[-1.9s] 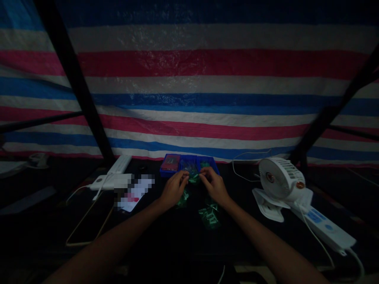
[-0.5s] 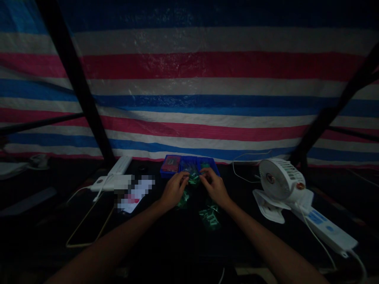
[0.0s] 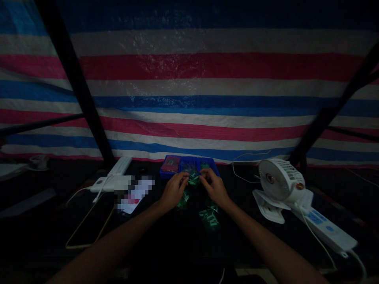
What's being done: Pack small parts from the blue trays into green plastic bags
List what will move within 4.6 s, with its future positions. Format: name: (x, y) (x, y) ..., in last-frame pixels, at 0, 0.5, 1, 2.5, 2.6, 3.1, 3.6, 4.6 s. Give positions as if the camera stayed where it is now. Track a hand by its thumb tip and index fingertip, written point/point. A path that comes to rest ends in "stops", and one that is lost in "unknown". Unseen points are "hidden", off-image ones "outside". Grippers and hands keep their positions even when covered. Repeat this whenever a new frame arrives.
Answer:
right hand: (201, 177)/(200, 173) (201, 177)/(200, 173) (203, 179)/(198, 175) (201, 177)/(198, 177) (201, 177)/(198, 177) (201, 176)/(200, 182) (200, 177)/(199, 178) (199, 179)/(197, 179)

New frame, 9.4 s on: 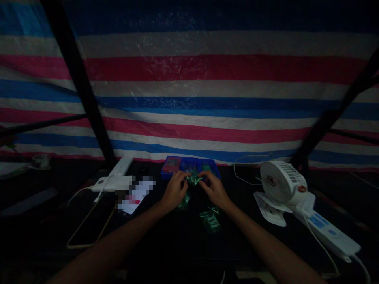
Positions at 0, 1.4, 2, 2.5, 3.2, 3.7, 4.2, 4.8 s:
left hand: (187, 180)/(193, 176) (189, 180)/(190, 179) (191, 183)/(191, 181) (193, 184)/(193, 183) (189, 179)/(190, 177) stops
right hand: (201, 181)/(199, 177) (200, 181)/(199, 182) (197, 183)/(198, 178) (197, 184)/(200, 186) (202, 179)/(201, 177) stops

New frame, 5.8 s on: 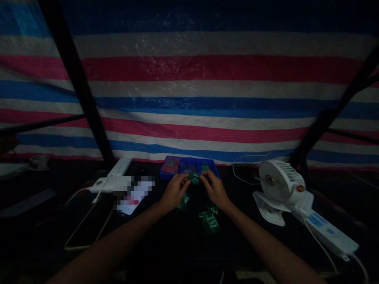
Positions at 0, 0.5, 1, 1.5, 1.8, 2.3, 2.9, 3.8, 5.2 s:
small green plastic bag: (194, 178) (195, 178) (194, 181) (194, 181) (194, 181) (193, 180) (194, 178) (193, 180) (205, 169)
left hand: (189, 182)/(190, 178) (189, 182)/(189, 171) (189, 182)/(190, 173) (189, 182)/(190, 174) (187, 180)/(191, 177) (191, 184)/(193, 177) (187, 180)/(188, 175) (188, 181)/(190, 183) (194, 188)/(194, 190)
right hand: (201, 177)/(200, 177) (203, 177)/(201, 174) (202, 177)/(198, 175) (201, 178)/(197, 176) (202, 177)/(200, 175) (200, 180)/(197, 177) (201, 179)/(199, 175) (201, 180)/(199, 177) (211, 172)/(212, 167)

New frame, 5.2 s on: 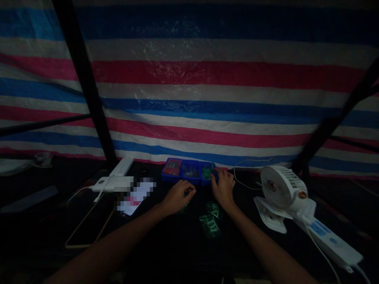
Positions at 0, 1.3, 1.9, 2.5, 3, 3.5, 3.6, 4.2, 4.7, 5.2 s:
small green plastic bag: hidden (189, 192) (191, 190) (193, 182) stops
left hand: (195, 191)/(195, 192) (188, 182)/(189, 181) (189, 183)/(190, 183) (187, 183)/(189, 176) (187, 182)/(190, 177) (187, 181)/(189, 177) (187, 181)/(189, 177) (188, 182)/(190, 177) (189, 183)/(190, 177) (187, 186)/(190, 175)
right hand: (212, 175)/(213, 170) (210, 176)/(208, 173) (197, 188)/(197, 185) (201, 183)/(199, 180) (201, 183)/(197, 182) (200, 185)/(198, 184) (199, 185)/(198, 184) (200, 184)/(199, 183) (202, 182)/(198, 180) (202, 183)/(200, 179)

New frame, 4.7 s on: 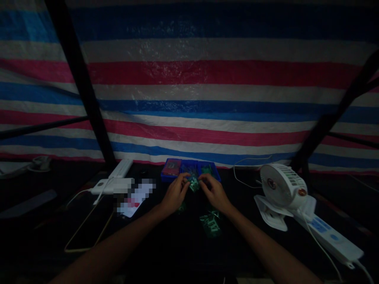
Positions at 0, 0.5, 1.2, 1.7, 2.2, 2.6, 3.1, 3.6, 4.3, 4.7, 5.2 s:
left hand: (188, 183)/(190, 177) (187, 186)/(190, 176) (189, 187)/(191, 175) (190, 187)/(191, 176) (190, 184)/(192, 182) (189, 182)/(191, 184) (190, 183)/(191, 185) (191, 184)/(192, 181) (192, 185)/(193, 184) stops

